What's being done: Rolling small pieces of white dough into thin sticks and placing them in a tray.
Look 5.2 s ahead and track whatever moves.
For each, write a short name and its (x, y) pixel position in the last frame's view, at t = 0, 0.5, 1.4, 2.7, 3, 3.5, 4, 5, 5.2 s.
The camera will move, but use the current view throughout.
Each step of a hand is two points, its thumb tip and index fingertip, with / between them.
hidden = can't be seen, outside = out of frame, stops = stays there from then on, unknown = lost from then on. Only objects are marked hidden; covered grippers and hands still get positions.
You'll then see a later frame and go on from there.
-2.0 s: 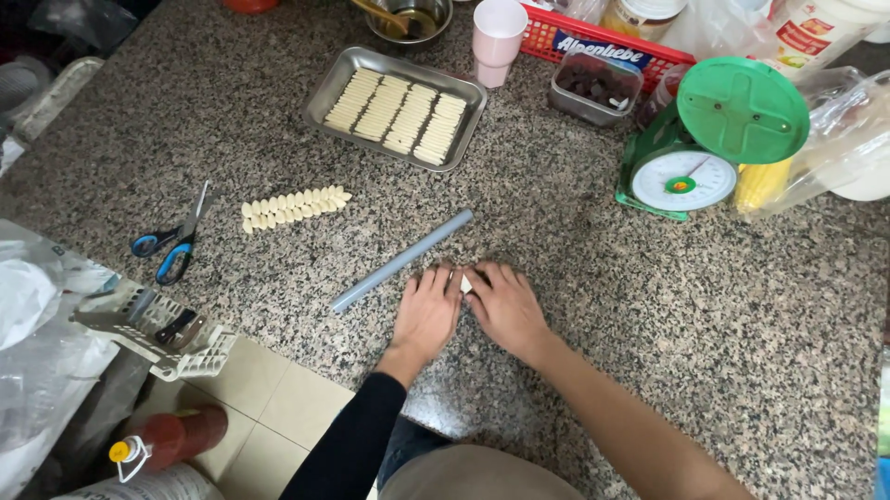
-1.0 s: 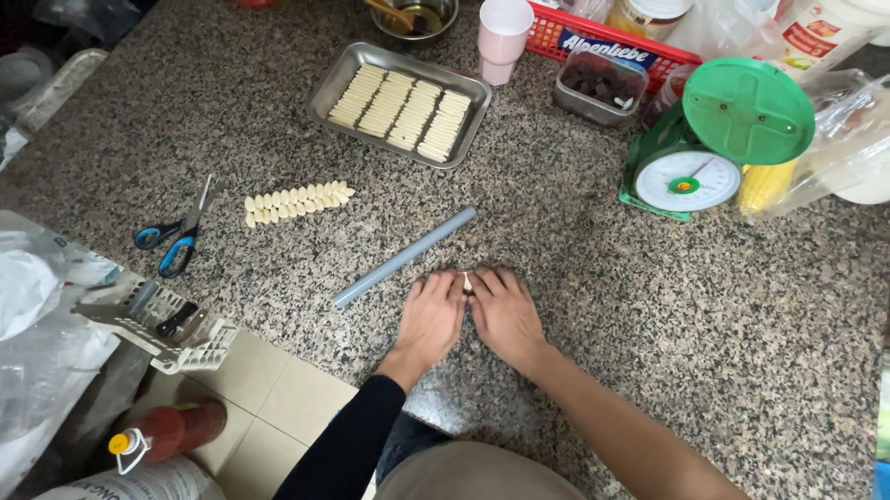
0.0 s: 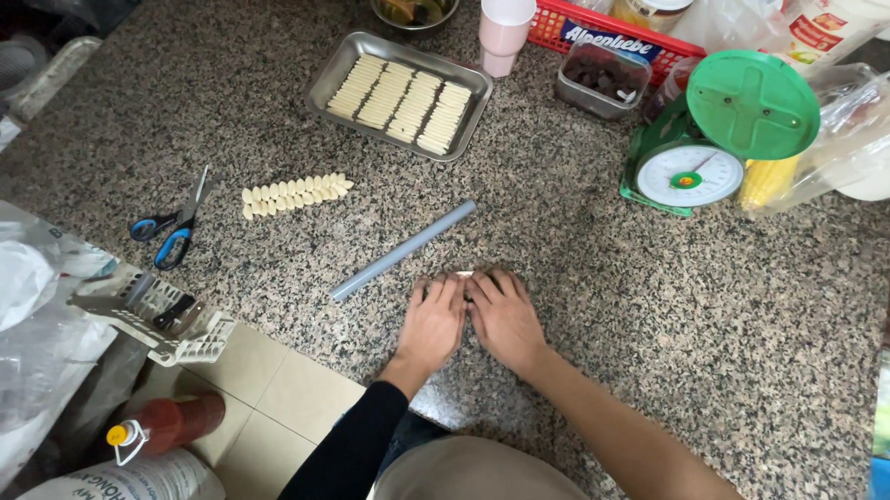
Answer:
small white dough piece: (464, 275) (465, 276) (463, 282) (470, 293) (466, 287) (470, 285) (469, 286) (473, 289) (469, 278)

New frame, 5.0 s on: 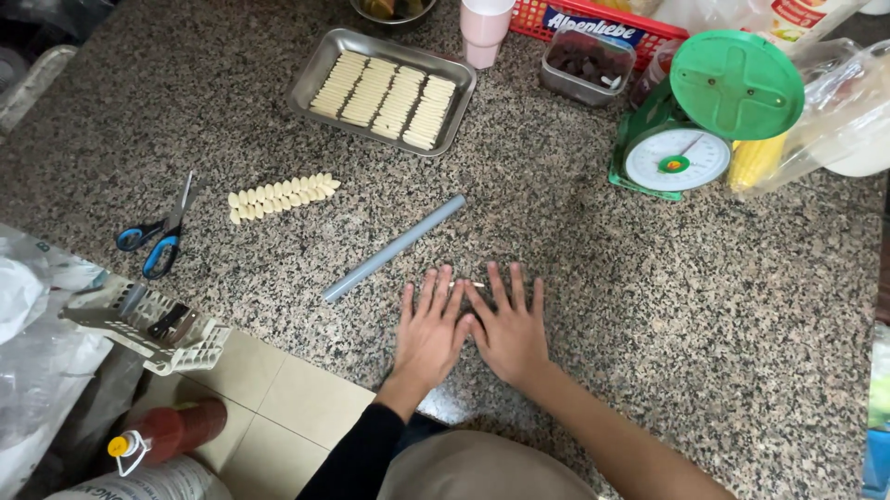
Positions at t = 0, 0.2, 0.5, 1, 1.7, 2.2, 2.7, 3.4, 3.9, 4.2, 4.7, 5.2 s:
small white dough piece: (469, 285) (465, 274) (465, 282) (468, 282) (471, 280) (444, 231) (374, 97) (356, 32) (355, 31) (338, 15) hidden hidden
left hand: (468, 314)/(459, 279) (460, 291)/(452, 259) (457, 311)/(452, 278) (460, 306)/(452, 271) (449, 284)/(448, 274) (425, 230)/(428, 228) (358, 99)/(358, 101) (347, 34)/(345, 37) (342, 37)/(344, 29) (295, 42)/(296, 36) (217, 179)/(225, 172) (229, 205)/(232, 194)
right hand: (466, 317)/(465, 279) (472, 295)/(474, 262) (479, 316)/(478, 278) (483, 311)/(483, 273) (492, 286)/(489, 272) (467, 245)/(469, 236) (401, 117)/(402, 108) (373, 43)/(377, 43) (377, 44)/(380, 40) (368, 37)/(369, 35) (264, 143)/(263, 134) (237, 232)/(227, 209)

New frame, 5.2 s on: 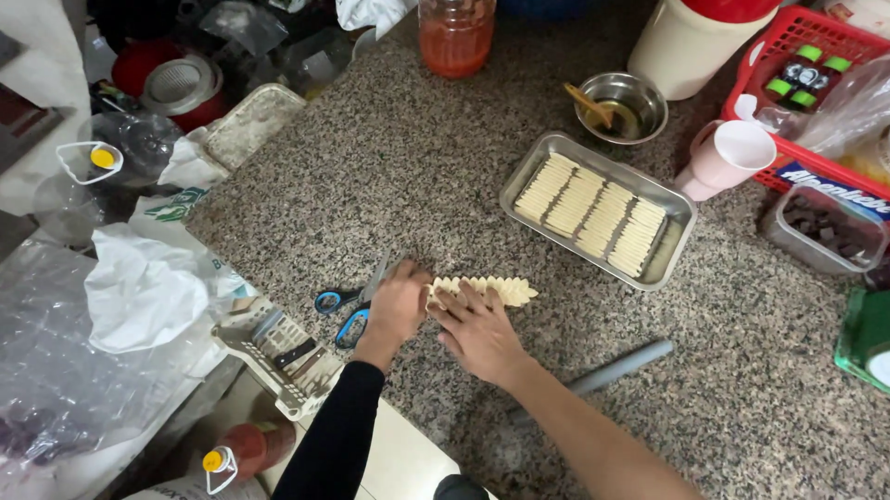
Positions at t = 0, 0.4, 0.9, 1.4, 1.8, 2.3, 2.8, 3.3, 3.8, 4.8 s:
gray-blue plastic rolling pin: (591, 381) (591, 381) (591, 381) (591, 381) (591, 381) (591, 381) (591, 381) (597, 356) (644, 422) (643, 407)
small white dough piece: (428, 287) (404, 270) (533, 349) (667, 431) (680, 437) (692, 448) (690, 449) (693, 439) stops
left hand: (422, 294)/(427, 282) (398, 271)/(393, 268) (523, 345)/(525, 337) (640, 411)/(644, 392) (651, 419)/(649, 414) (661, 458)/(646, 414) (658, 463)/(652, 417) (598, 387)/(597, 352) (619, 430)/(638, 401) (648, 383)/(639, 343)
right hand: (442, 336)/(432, 306) (437, 333)/(431, 303) (531, 344)/(529, 322) (694, 419)/(691, 395) (669, 463)/(668, 426) (674, 465)/(675, 421) (676, 463)/(672, 422) (750, 400)/(757, 365) (708, 457)/(734, 401) (677, 390)/(681, 354)

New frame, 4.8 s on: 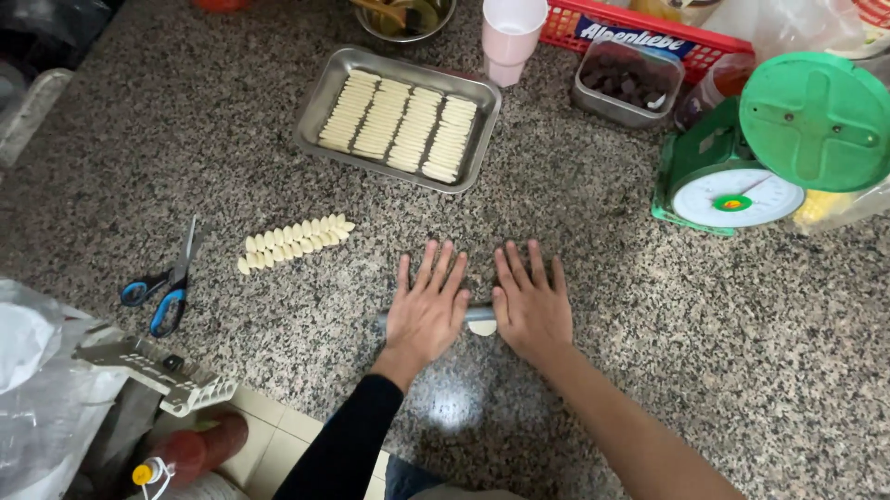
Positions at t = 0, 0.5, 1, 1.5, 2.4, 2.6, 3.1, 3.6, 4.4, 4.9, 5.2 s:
gray-blue plastic rolling pin: (470, 314) (467, 314) (467, 326) (467, 345) (466, 318) (461, 321) (427, 319) stops
small white dough piece: (481, 325) (481, 325) (481, 325) (481, 325) (481, 325) (481, 325) (477, 343) (486, 345) (478, 352) stops
left hand: (465, 290)/(459, 252) (458, 328)/(449, 280) (450, 307)/(441, 288) (457, 327)/(452, 288) (459, 286)/(447, 246) (457, 288)/(441, 245) (428, 332)/(439, 297) (481, 338)/(471, 302) (479, 361)/(468, 324) (480, 369)/(466, 332) (481, 365)/(466, 331)
right hand: (497, 289)/(501, 252) (494, 313)/(501, 277) (496, 300)/(498, 282) (502, 316)/(506, 283) (495, 280)/(503, 242) (495, 268)/(512, 227) (498, 376)/(489, 341) (498, 366)/(493, 335) (489, 363)/(483, 331) stops

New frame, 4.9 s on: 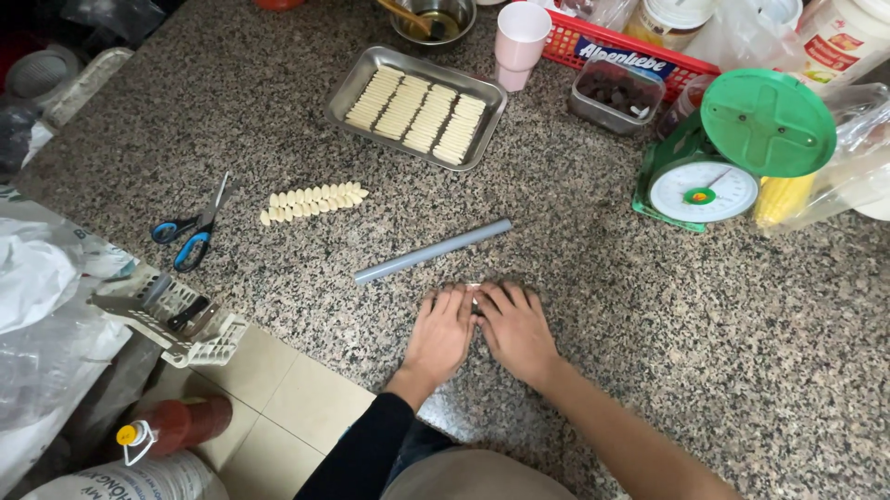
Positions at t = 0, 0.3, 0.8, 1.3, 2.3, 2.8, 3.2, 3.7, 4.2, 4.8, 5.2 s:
small white dough piece: (473, 289) (473, 293) (474, 294) (475, 297) (475, 303) (481, 303) (481, 305) (487, 298) (488, 296) (483, 293) (491, 295)
left hand: (473, 321)/(464, 289) (474, 317)/(464, 288) (476, 321)/(468, 290) (474, 322)/(465, 293) (474, 326)/(463, 306) (471, 320)/(469, 299) (472, 313)/(473, 304) (491, 317)/(478, 281) (482, 315)/(475, 278) (497, 318)/(484, 282) (484, 316)/(481, 282)
right hand: (482, 320)/(479, 292) (482, 320)/(477, 291) (482, 323)/(478, 295) (483, 324)/(481, 296) (486, 329)/(484, 303) (487, 314)/(485, 298) (496, 308)/(494, 298) (495, 316)/(496, 282) (497, 318)/(502, 282) (494, 316)/(498, 280) (500, 319)/(505, 283)

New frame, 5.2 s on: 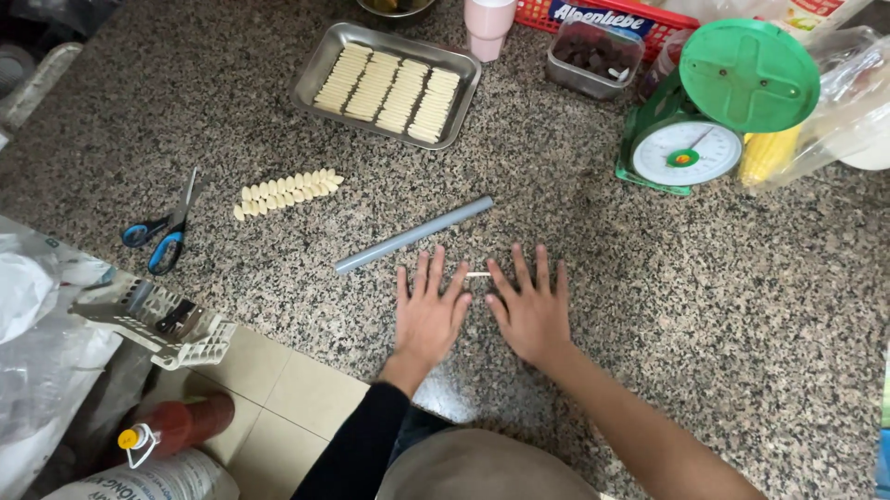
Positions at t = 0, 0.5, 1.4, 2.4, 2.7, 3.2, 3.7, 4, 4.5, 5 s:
small white dough piece: (478, 275) (476, 272) (480, 277) (371, 146) (331, 55) (349, 18) (351, 20) (349, 20) (350, 15) (315, 9)
left hand: (471, 297)/(466, 263) (464, 287)/(457, 255) (463, 295)/(457, 262) (359, 151)/(360, 150) (325, 67)/(328, 69) (344, 40)/(344, 40) (345, 40)/(345, 41) (343, 41)/(343, 42) (340, 43)/(347, 38) (242, 91)/(250, 86)
right hand: (488, 299)/(491, 262) (491, 296)/(495, 256) (499, 297)/(503, 261) (405, 169)/(406, 162) (363, 81)/(363, 74) (374, 47)/(374, 39) (374, 46)/(378, 40) (371, 44)/(375, 37) (373, 50)/(374, 33) (335, 60)/(334, 44)

